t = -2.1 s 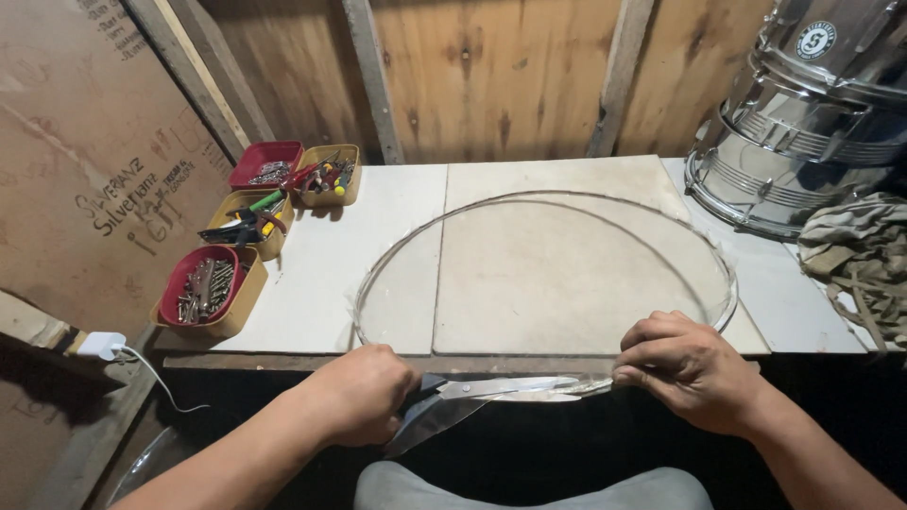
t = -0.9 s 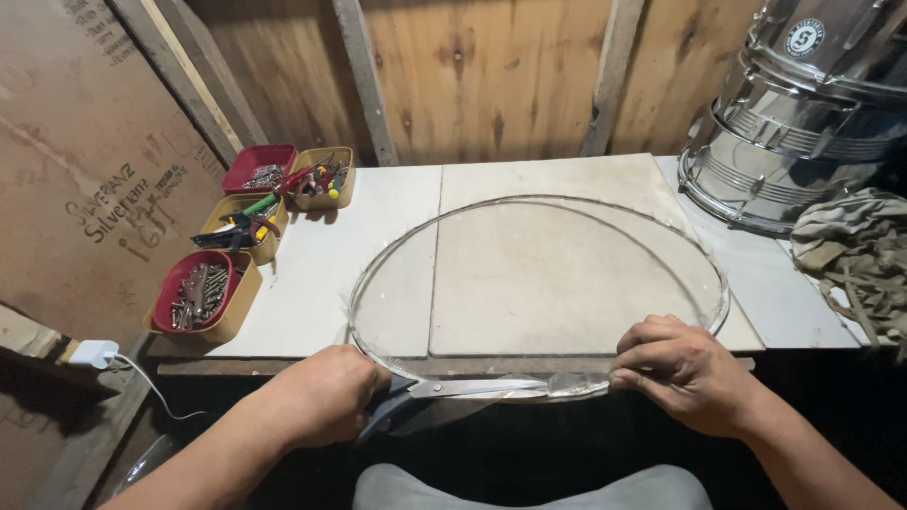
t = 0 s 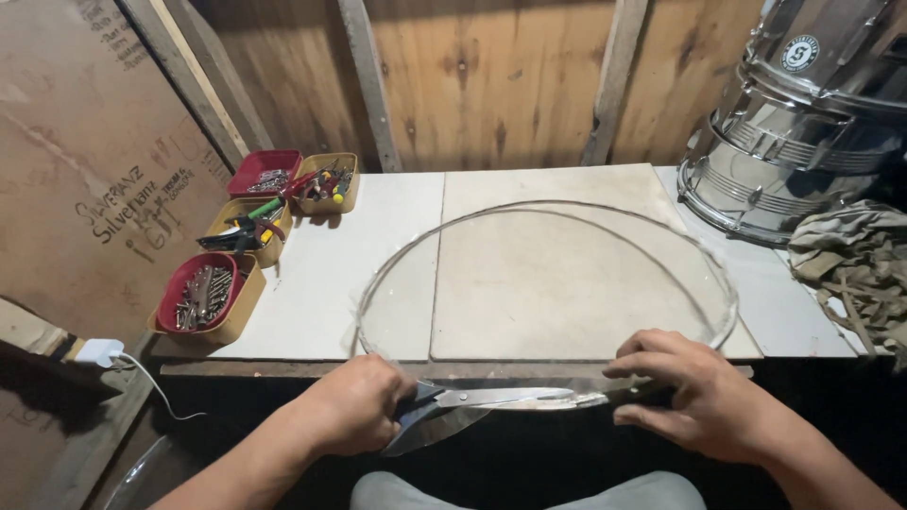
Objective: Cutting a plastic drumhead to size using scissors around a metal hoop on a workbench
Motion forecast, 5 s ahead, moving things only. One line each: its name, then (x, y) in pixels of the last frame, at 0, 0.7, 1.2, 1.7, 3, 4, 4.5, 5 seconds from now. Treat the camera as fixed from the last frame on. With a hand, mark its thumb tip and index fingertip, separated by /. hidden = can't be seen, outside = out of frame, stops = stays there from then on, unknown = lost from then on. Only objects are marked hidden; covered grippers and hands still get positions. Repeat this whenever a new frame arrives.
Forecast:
large black-handled scissors: (465, 398) (438, 380) (409, 363) (429, 357) (448, 365) (419, 363) (424, 366) (439, 370)
metal hoop with clear plastic drumhead: (547, 302) (562, 293) (548, 270) stops
left hand: (390, 422)/(387, 413) (367, 408)/(376, 399) (334, 401)/(344, 394) (357, 386)/(361, 383) (373, 395)/(382, 388) (356, 405)/(348, 395) (369, 415)/(359, 400) (363, 410)/(362, 399)
right hand: (616, 415)/(606, 377) (653, 386)/(654, 348) (622, 345)/(637, 322) (636, 346)/(652, 316) (634, 353)/(645, 322) (636, 353)/(651, 325) (638, 350)/(650, 321) (648, 349)/(657, 321)

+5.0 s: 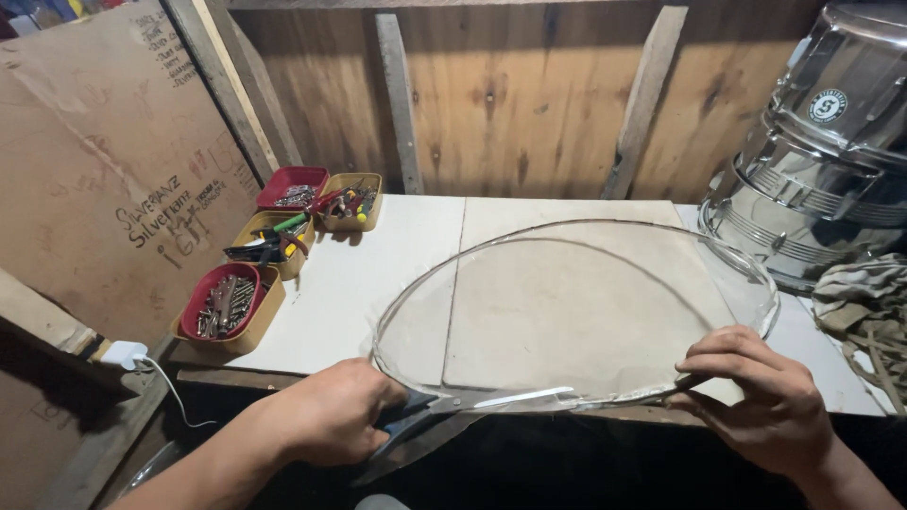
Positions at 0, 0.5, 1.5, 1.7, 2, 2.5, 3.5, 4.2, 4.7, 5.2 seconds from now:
large black-handled scissors: (455, 402) (468, 404) (480, 398) (481, 397) (492, 397) (498, 398) (474, 368) (484, 372) stops
metal hoop with clear plastic drumhead: (574, 313) (573, 313) (569, 311) (570, 312) (564, 310) (600, 313) (573, 297) (573, 294) (570, 292) (566, 295)
left hand: (378, 437)/(377, 426) (407, 451)/(402, 421) (402, 431)/(406, 420) (402, 430)/(408, 419) (409, 424)/(415, 416) (416, 423)/(420, 413) (398, 386)/(406, 391) (432, 405)/(425, 389) (410, 396)/(422, 379) (408, 397)/(420, 388)
right hand: (671, 399)/(682, 371) (659, 401)/(676, 374) (640, 398)/(659, 369) (645, 399)/(661, 368) (634, 396)/(647, 369) (638, 411)/(660, 378) (633, 374)/(659, 348) (622, 375)/(650, 347) (610, 377)/(636, 347) (608, 376)/(634, 347)

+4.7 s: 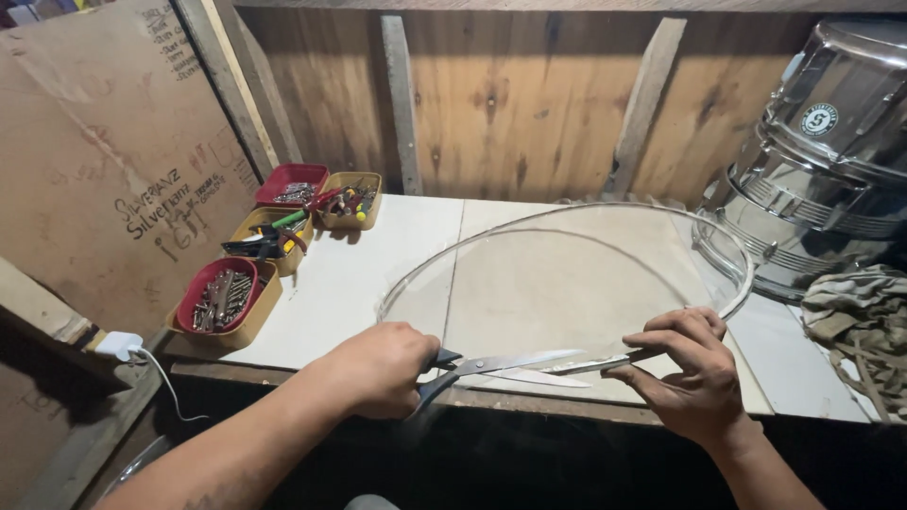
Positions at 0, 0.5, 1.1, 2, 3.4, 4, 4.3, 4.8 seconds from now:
large black-handled scissors: (476, 366) (480, 366) (483, 366) (449, 367) (459, 379) (465, 379) (462, 372) (463, 369)
left hand: (406, 388)/(419, 372) (405, 389)/(417, 380) (416, 392)/(420, 384) (378, 389)/(400, 382) (386, 405)/(393, 399) (403, 423)/(407, 389) (401, 411)/(408, 382) (403, 403)/(408, 382)
right hand: (603, 372)/(629, 343) (600, 371)/(627, 343) (595, 372)/(618, 344) (644, 379)/(675, 347) (637, 370)/(673, 334) stops

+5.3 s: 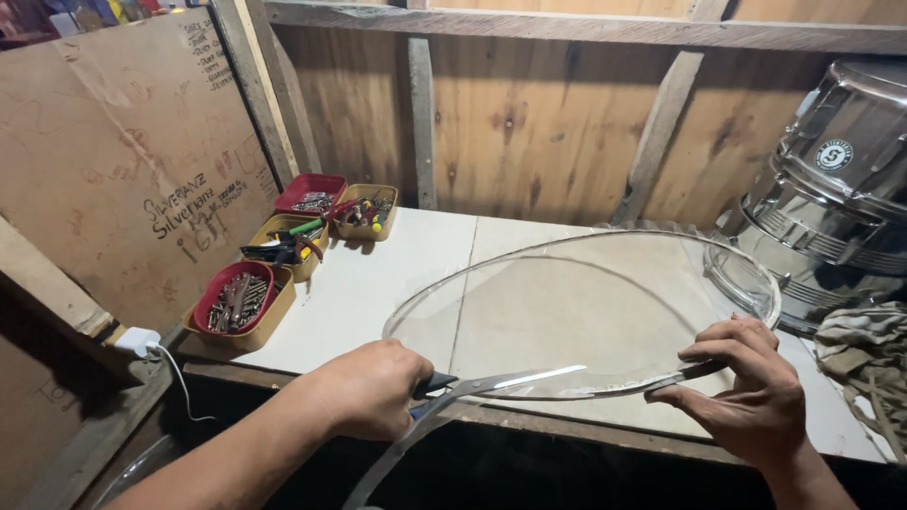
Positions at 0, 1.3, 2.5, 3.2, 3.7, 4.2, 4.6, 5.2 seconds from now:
large black-handled scissors: (473, 385) (489, 387) (492, 406) (505, 413) (507, 410) (514, 410) (475, 407) (487, 412)
metal hoop with clear plastic drumhead: (581, 315) (584, 315) (624, 322) (623, 322) (622, 323) (614, 322) (600, 328) (595, 332)
left hand: (403, 408)/(404, 406) (416, 413)/(418, 406) (429, 429)/(437, 419) (440, 437)/(441, 429) (447, 435)/(438, 430) (440, 437)/(441, 426) (402, 434)/(399, 431) (425, 451)/(422, 431)
right hand: (648, 393)/(686, 357) (636, 396)/(676, 363) (646, 418)/(683, 389) (644, 417)/(681, 390) (639, 417)/(679, 391) (629, 416)/(664, 384) (677, 416)/(695, 354) (657, 419)/(695, 389)

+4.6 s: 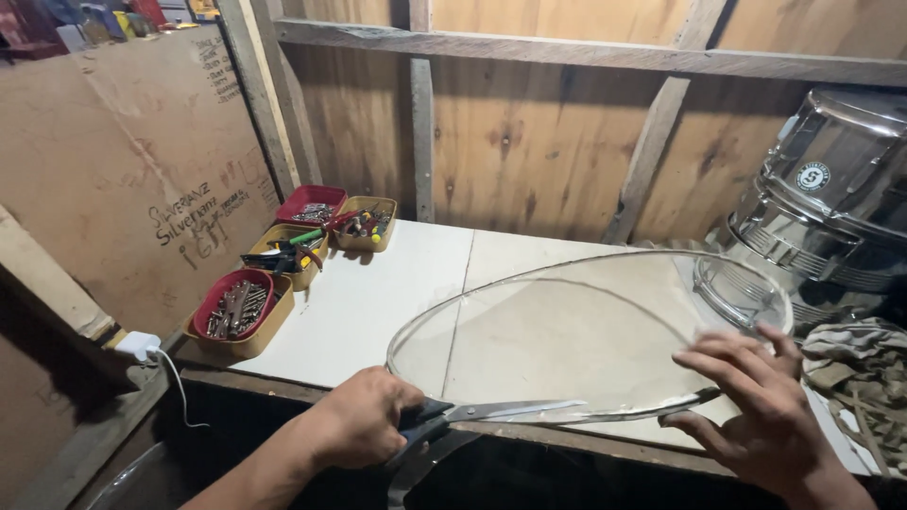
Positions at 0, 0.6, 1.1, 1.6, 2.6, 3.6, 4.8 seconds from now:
large black-handled scissors: (469, 412) (480, 416) (484, 413) (481, 416) (484, 416) (507, 416) (474, 401)
left hand: (397, 438)/(394, 435) (419, 454)/(417, 435) (418, 446)/(427, 418) (417, 451)/(422, 421) (409, 441)/(418, 429) (428, 434)/(433, 429) (403, 425)/(409, 425)
right hand: (664, 422)/(679, 361) (644, 424)/(680, 394) (646, 422)/(676, 394) (639, 423)/(672, 392) (632, 422)/(659, 390) (641, 415)/(659, 399) (663, 398)/(692, 335)

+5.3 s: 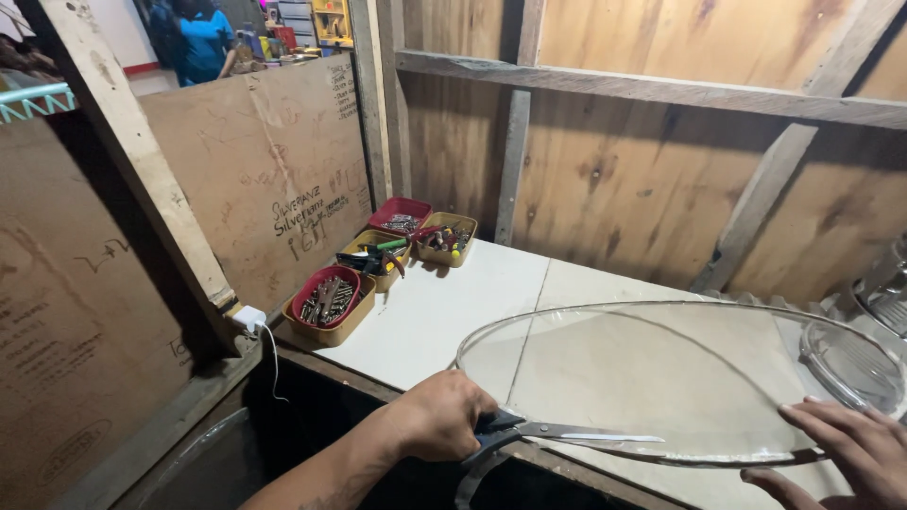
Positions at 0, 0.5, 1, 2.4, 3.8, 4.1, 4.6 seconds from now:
large black-handled scissors: (540, 429) (536, 431) (529, 440) (559, 437) (580, 429) stops
metal hoop with clear plastic drumhead: (680, 382) (680, 386) (673, 405) (670, 390) (698, 375) (694, 372) (682, 369)
left hand: (473, 441)/(480, 438) (463, 440)/(466, 438) (457, 450)/(468, 443) (502, 471)/(506, 448) (517, 438)/(508, 431) (518, 441)/(513, 436) (510, 435)/(513, 433)
right hand: (741, 470)/(790, 409) (738, 472)/(784, 419) (801, 490)/(783, 450) (771, 496)/(829, 464) (724, 469)/(790, 431) (700, 455)/(753, 426) (676, 447)/(732, 421)

